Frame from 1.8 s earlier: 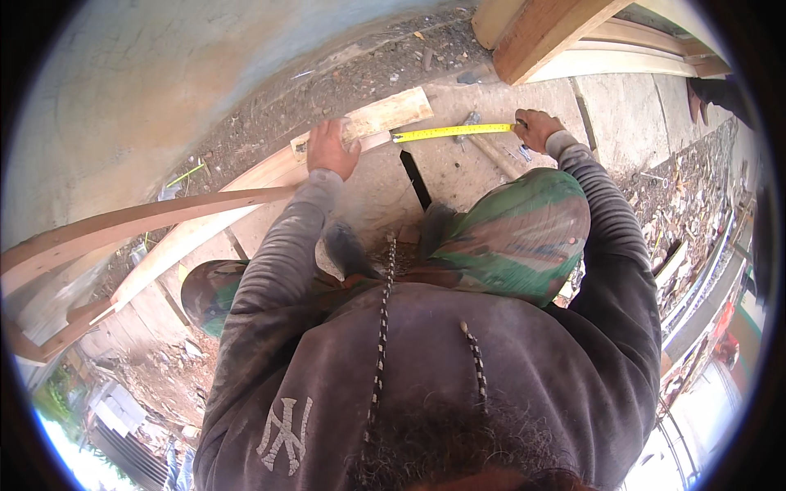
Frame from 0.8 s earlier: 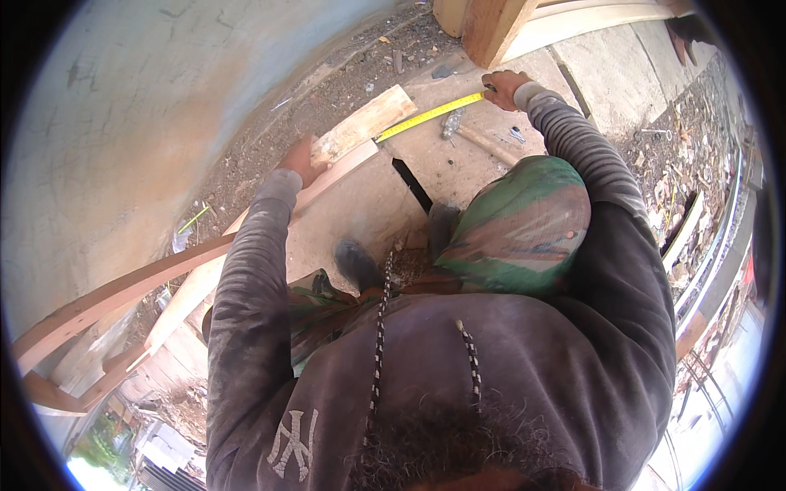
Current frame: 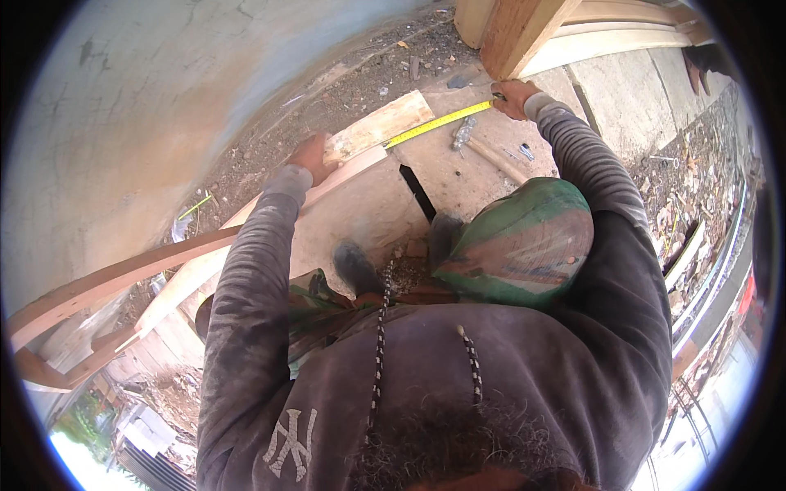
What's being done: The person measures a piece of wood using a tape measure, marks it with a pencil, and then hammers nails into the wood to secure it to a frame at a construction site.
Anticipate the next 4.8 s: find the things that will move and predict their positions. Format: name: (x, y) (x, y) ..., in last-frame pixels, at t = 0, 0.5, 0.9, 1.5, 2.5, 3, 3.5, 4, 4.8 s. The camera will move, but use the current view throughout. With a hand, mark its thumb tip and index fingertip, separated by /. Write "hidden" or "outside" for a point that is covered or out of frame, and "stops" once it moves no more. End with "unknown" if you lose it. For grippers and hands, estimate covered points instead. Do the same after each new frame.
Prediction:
yellow and black tape measure: (499, 98) (496, 99) (495, 98) (496, 99) (495, 100) (494, 101) (564, 168) (528, 119) (527, 117)

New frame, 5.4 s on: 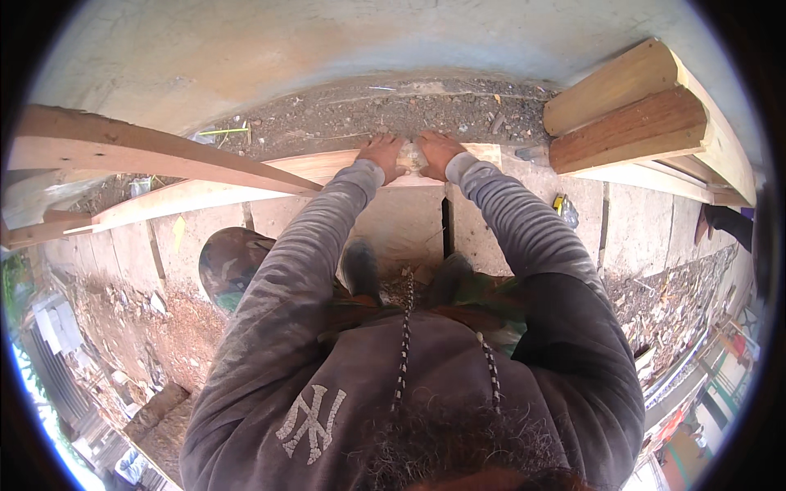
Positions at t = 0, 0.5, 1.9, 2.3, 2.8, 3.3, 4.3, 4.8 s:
wooden-handled hammer: hidden hidden hidden hidden hidden hidden (518, 220) (546, 183)
small metal nail: hidden hidden hidden hidden (413, 139) (420, 152) (407, 156) (409, 155)
left hand: (405, 173)/(405, 140) (354, 127)/(335, 115) (382, 175)/(383, 144) (389, 169)/(390, 141) (414, 158)/(410, 147) (421, 153)/(416, 149) stops
right hand: (428, 170)/(420, 142) (423, 168)/(417, 141) (421, 173)/(416, 143) (422, 171)/(418, 142) (427, 149)/(418, 136) (424, 150)/(424, 147) (519, 246)/(532, 234) (548, 210)/(552, 211)

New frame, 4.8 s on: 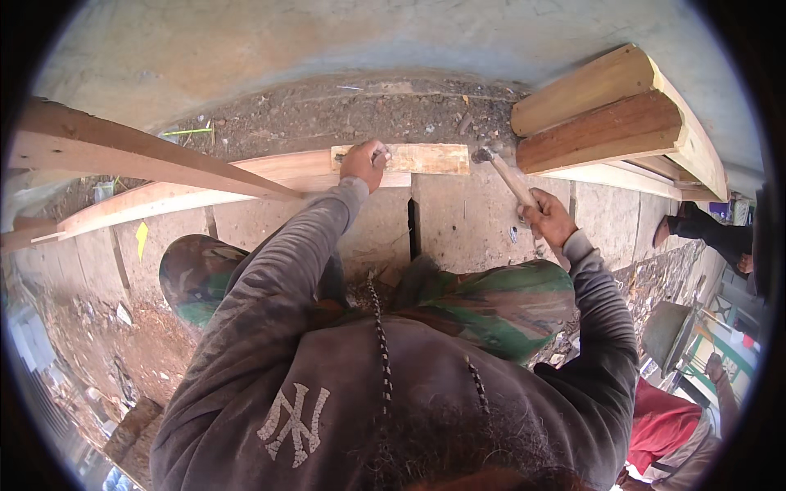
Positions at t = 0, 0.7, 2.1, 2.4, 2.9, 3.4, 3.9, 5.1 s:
wooden-handled hammer: (515, 185) (416, 180) (414, 182) (434, 168) (446, 144) (491, 149) (430, 172) (415, 179)
left hand: (389, 157)/(385, 154) (389, 157)/(385, 154) (384, 156)/(381, 151) (384, 168)/(377, 138) stops
right hand: (518, 211)/(521, 212) (412, 204)/(427, 210) (417, 202)/(432, 204) (431, 197)/(441, 197) (427, 180)/(437, 176) (435, 174)/(443, 174) (427, 187)/(437, 186) (417, 205)/(430, 205)

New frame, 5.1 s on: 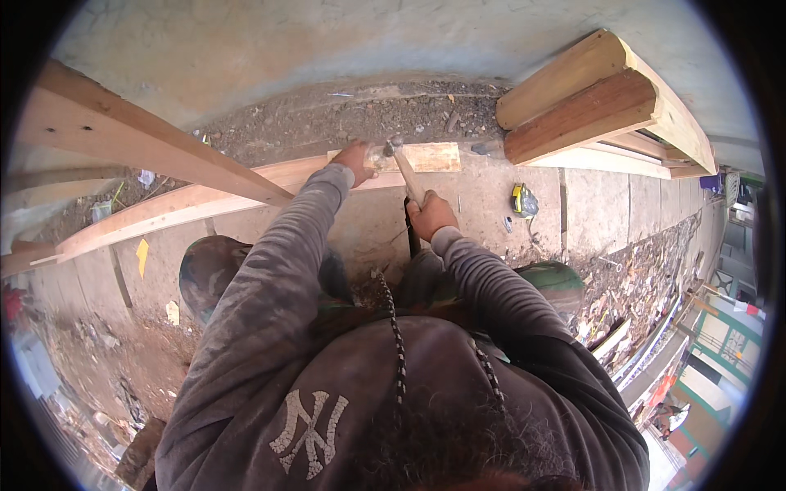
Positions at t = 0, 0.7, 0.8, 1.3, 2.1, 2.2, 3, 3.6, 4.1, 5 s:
wooden-handled hammer: (409, 178) (510, 181) (510, 202) (509, 209) (471, 133) (459, 132) (381, 170) (385, 173) (406, 145) (378, 180)
small metal nail: hidden (458, 205) (458, 205) (415, 186) (337, 156) (336, 157) (340, 163) (343, 164) (342, 161) hidden
left hand: (374, 174)/(370, 143) (412, 189)/(418, 168) (437, 201)/(446, 195) (461, 209)/(461, 207) (341, 156)/(340, 155) (340, 157)/(338, 155) (346, 159)/(343, 157) (347, 157)/(344, 155) (337, 176)/(327, 144) (338, 179)/(334, 150)
right hand: (413, 202)/(425, 202) (523, 207)/(524, 203) (525, 223)/(527, 220) (520, 223)/(527, 224) (483, 183)/(484, 175) (467, 182)/(470, 176) (391, 208)/(404, 203) (397, 209)/(407, 202) (409, 188)/(416, 187) (395, 214)/(409, 209)

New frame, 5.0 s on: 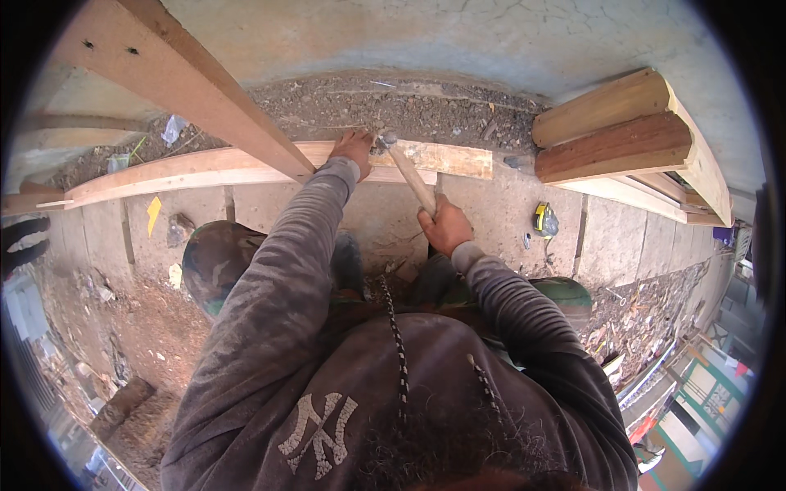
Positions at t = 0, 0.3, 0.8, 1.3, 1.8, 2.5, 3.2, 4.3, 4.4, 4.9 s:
wooden-handled hammer: (410, 174) (424, 143) (474, 150) (416, 176) (415, 161) (417, 160) (544, 216) (484, 230) stops
left hand: (368, 166)/(369, 137) (369, 169)/(371, 137) (369, 166)/(373, 134) (374, 168)/(378, 135) (371, 162)/(375, 129) (370, 165)/(371, 132) (403, 170)/(402, 130) (406, 170)/(407, 140) (386, 168)/(378, 126) (403, 256)/(387, 210)
right hand: (422, 211)/(436, 208) (420, 186)/(431, 185) (431, 183)/(439, 178) (421, 198)/(429, 195) (418, 204)/(431, 205) (417, 200)/(430, 199) (548, 247)/(555, 244) (472, 253)/(476, 253) (481, 263)/(482, 265) (433, 405)/(425, 407)

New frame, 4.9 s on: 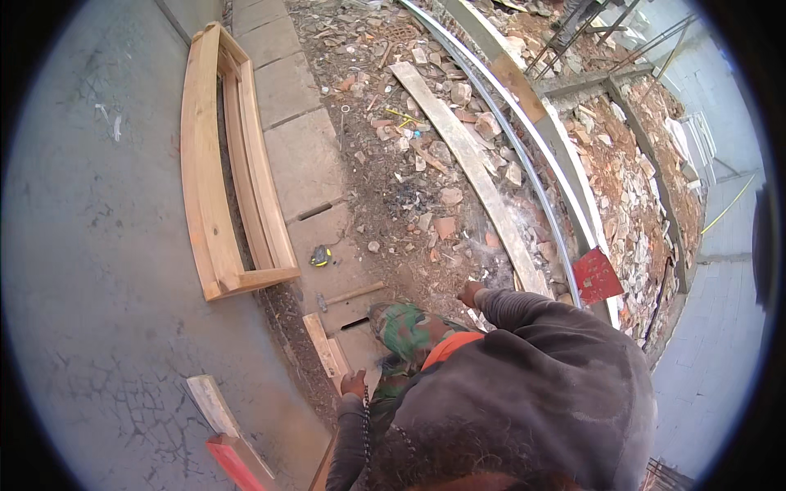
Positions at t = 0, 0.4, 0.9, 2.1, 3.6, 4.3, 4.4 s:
wide stained wooden board: hidden hidden (515, 345) (515, 345) (513, 345) (550, 356) (561, 362)
left hand: (360, 369)/(347, 373) (322, 353)/(318, 354) (325, 372)/(321, 374) (482, 343)/(470, 336) (433, 421)/(419, 407) (490, 384)/(484, 377) (524, 375)/(519, 368)
right hand: (452, 297)/(460, 294) (468, 292)/(476, 297) (481, 421)/(484, 414) (510, 439)/(503, 438) (512, 364)/(519, 360) (555, 368)/(553, 363) (566, 373)/(561, 367)

